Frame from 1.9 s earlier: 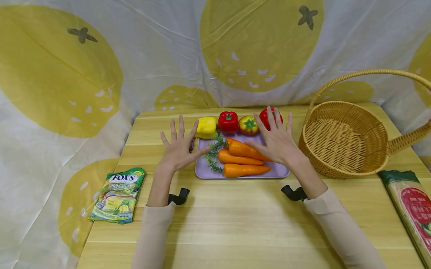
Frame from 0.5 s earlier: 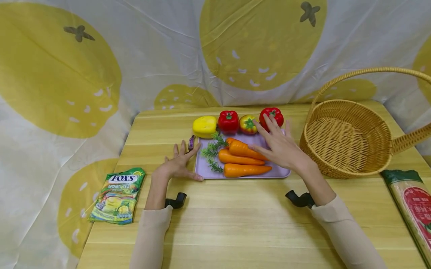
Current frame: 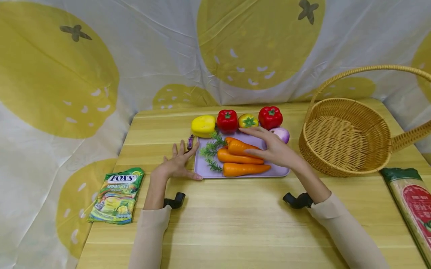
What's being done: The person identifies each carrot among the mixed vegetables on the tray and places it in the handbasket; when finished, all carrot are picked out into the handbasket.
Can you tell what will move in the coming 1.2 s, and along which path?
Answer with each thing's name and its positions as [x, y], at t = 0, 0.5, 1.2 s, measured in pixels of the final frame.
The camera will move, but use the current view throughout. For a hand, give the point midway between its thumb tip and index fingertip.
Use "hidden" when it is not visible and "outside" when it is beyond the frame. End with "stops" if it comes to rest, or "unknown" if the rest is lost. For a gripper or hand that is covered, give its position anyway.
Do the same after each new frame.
right hand: [238, 141] [232, 143] [231, 146]

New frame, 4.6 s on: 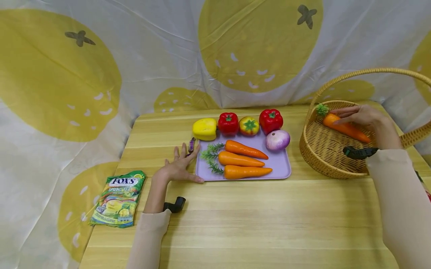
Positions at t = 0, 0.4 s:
right hand: [329, 118] [329, 106]

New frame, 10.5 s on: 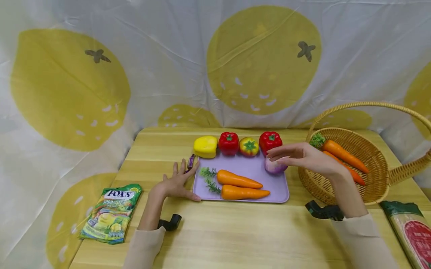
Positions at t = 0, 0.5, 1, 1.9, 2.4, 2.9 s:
orange carrot with green leaves: [238, 180] [238, 180] [238, 180] [237, 181] [242, 175] [265, 163]
right hand: [271, 159] [233, 168] [223, 172] [219, 176] [225, 171] [248, 157]

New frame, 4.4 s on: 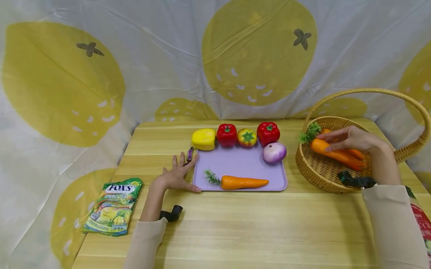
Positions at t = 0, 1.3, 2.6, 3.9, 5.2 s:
orange carrot with green leaves: [243, 183] [243, 183] [243, 183] [243, 182] [256, 168]
right hand: [320, 144] [314, 151] [319, 138] [223, 179] [238, 167]

